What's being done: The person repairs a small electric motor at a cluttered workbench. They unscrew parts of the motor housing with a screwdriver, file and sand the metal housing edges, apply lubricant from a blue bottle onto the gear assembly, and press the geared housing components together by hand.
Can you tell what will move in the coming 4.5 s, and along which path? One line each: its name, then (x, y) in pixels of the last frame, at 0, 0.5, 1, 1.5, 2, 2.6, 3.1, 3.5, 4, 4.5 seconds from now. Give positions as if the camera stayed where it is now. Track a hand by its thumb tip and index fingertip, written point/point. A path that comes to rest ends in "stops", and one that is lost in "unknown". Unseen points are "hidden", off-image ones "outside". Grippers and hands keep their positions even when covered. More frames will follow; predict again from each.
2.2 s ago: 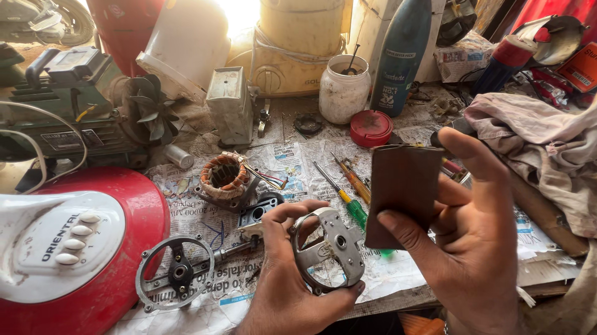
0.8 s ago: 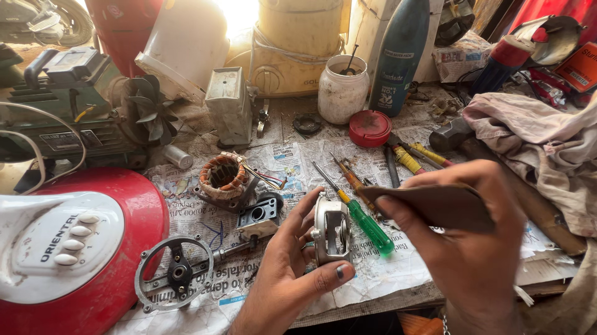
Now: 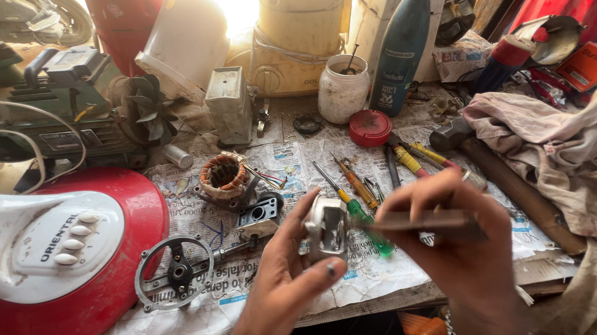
folded brown sandpaper: (424, 223) (429, 213) (429, 213) (430, 232) (436, 238) (429, 257) (466, 248) (414, 254) (430, 214) (444, 180)
silver motor end housing with flat mounting plate: (328, 229) (327, 246) (330, 249) (334, 246) (337, 254) (337, 257) (314, 260) (332, 261) (334, 258) (331, 256)
left hand: (338, 264)/(315, 194) (300, 236)/(330, 219) (307, 252)/(331, 223) (343, 296)/(324, 192) (343, 302)/(338, 200) (340, 295)/(330, 209) (323, 305)/(309, 202) (346, 311)/(330, 205) (346, 306)/(331, 204) (338, 303)/(329, 201)
right hand: (386, 233)/(412, 216) (381, 206)/(419, 196) (390, 213)/(418, 200) (387, 215)/(421, 200) (396, 227)/(429, 216) (378, 250)/(412, 236) (416, 223)/(455, 232) (375, 233)/(411, 230) (393, 193)/(425, 191) (417, 173)/(429, 150)

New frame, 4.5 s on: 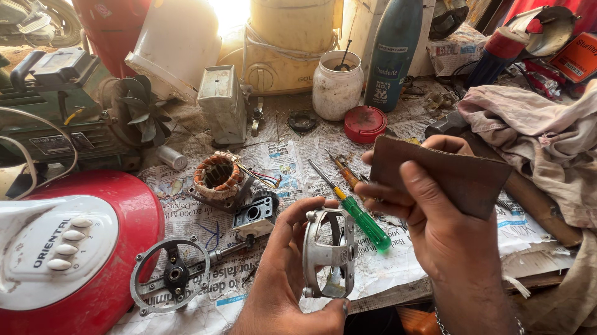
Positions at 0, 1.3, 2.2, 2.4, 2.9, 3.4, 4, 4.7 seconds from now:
folded brown sandpaper: (440, 175) (394, 223) (412, 186) (446, 213) (416, 210) (456, 178) (455, 183) (424, 176)
silver motor end housing with flat mounting plate: (328, 254) (308, 241) (311, 245) (312, 240) (311, 238) (310, 237) (308, 235) (339, 199)
left hand: (336, 301)/(325, 199) (270, 242)/(307, 200) (290, 261)/(306, 196) (296, 261)/(303, 198) (318, 264)/(282, 199) (321, 267)/(279, 196) (319, 264)/(278, 192) (342, 283)/(289, 184)
right hand: (412, 168)/(424, 145) (370, 248)/(367, 225) (393, 211)/(392, 188) (404, 241)/(396, 220) (385, 241)/(386, 218) (428, 218)/(405, 197) (380, 209)/(382, 207) (374, 209)/(380, 196)

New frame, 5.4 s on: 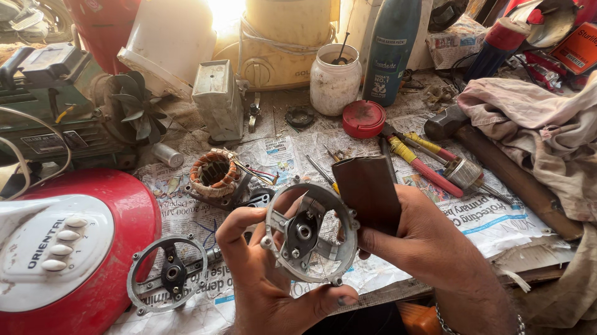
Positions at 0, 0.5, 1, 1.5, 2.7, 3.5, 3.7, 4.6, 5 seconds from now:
folded brown sandpaper: (368, 192) (376, 195) (373, 237) (395, 231) (369, 244) (350, 316) (407, 262) (370, 280) (425, 231)
silver motor end housing with flat mounting plate: (311, 233) (303, 231) (307, 244) (300, 246) (321, 268) (326, 266) (328, 271) (320, 260) (318, 251)
left hand: (347, 294)/(262, 208) (329, 282)/(279, 190) (329, 298)/(311, 220) (305, 303)/(282, 191) (321, 324)/(313, 200) (302, 313)/(326, 201) (319, 323)/(324, 195) (347, 329)/(326, 222) (351, 308)/(320, 225)
right hand: (352, 240)/(345, 227) (382, 203)/(376, 183) (378, 254)/(358, 226) (394, 234)/(406, 215) (389, 253)/(396, 235) (382, 314)/(367, 288) (413, 266)/(437, 240) (391, 320)/(381, 304) (413, 233)/(417, 216)

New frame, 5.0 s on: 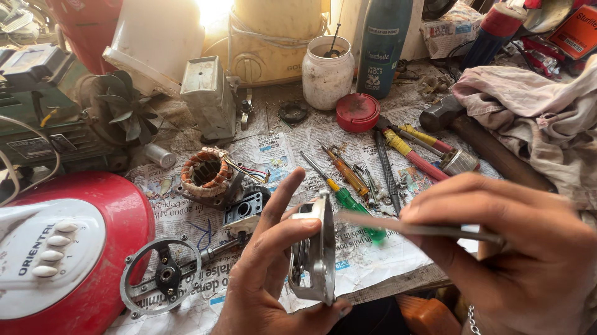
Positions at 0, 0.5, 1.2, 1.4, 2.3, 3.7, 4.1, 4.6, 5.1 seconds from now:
folded brown sandpaper: (418, 227) (389, 170) (372, 161) stops
silver motor end housing with flat mounting plate: (312, 249) (306, 239) (303, 242) (308, 248) (321, 243) (321, 210) (327, 216) (330, 220) (360, 187)
black gearbox with white cover and gear wheel: (244, 211) (244, 211) (244, 211) (244, 211) (244, 211) (254, 212) (260, 209) (264, 212) (208, 199)
left hand: (346, 306)/(313, 223) (344, 301)/(274, 191) (353, 290)/(269, 182) (354, 299)/(281, 188) (352, 290)/(295, 190) (265, 239)/(240, 188) (261, 241)/(248, 196) (268, 236)/(257, 199) (195, 218)/(191, 184)
right hand: (407, 228)/(411, 211) (395, 184)/(393, 162) (382, 195)/(382, 151) (376, 207)/(375, 169) (376, 242)/(359, 213) (345, 198)/(343, 176) (348, 206)/(348, 189) (351, 208)/(352, 189) (398, 177)/(389, 160)

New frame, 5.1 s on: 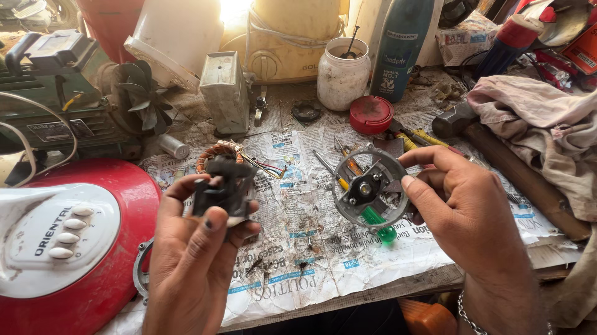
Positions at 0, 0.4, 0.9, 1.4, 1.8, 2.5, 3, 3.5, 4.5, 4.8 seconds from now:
silver motor end housing with flat mounting plate: (369, 189) (386, 185) (335, 247) (332, 193) (339, 239) (344, 240) (353, 258) (344, 248) (330, 231) (340, 228)
black gearbox with white cover and gear wheel: (224, 191) (198, 204) (243, 206) (240, 204) (247, 204) (305, 223) (328, 236) (331, 245) (272, 209) (274, 211)
left hand: (210, 210)/(205, 176) (201, 218)/(173, 182) (260, 239)/(219, 164) (257, 233)/(216, 165) (264, 233)/(232, 160) (308, 250)/(304, 192) (323, 264)/(327, 207) (323, 273)/(327, 203) (285, 236)/(249, 169) (288, 237)/(252, 171)
right hand: (408, 181)/(400, 163) (425, 175)/(417, 161) (356, 226)/(348, 212) (367, 192)/(365, 171) (362, 222)/(358, 206) (348, 219)/(357, 198) (352, 253)/(342, 198) (352, 261)/(344, 214) (352, 229)/(347, 208) (366, 224)/(361, 200)

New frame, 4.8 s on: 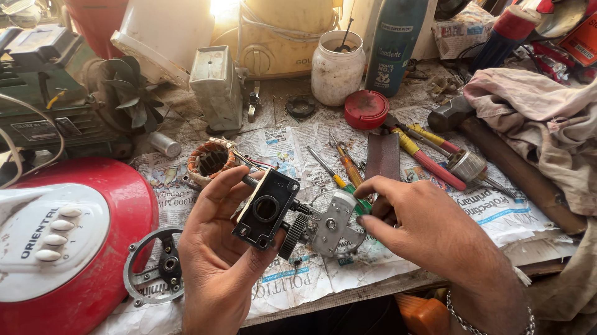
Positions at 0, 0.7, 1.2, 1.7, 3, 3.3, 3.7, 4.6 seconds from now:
silver motor end housing with flat mounting plate: (336, 224) (335, 234) (333, 240) (330, 235) (330, 246) stops
black gearbox with white cover and gear wheel: (267, 209) (273, 210) (274, 210) (271, 211) (290, 227) (300, 225) (311, 208) (320, 214)
left hand: (281, 236)/(245, 169) (285, 235)/(247, 169) (289, 237)/(245, 170) (289, 239)/(237, 170) (294, 252)/(282, 180) (305, 263)/(278, 170) (307, 244)/(280, 176) (324, 260)/(295, 187)
right hand: (362, 220)/(357, 196) (344, 232)/(355, 204) (345, 239)/(341, 211) (336, 265)/(343, 208) (321, 272)/(317, 213) (331, 250)/(322, 205) (345, 216)/(334, 170) (356, 221)/(343, 177)

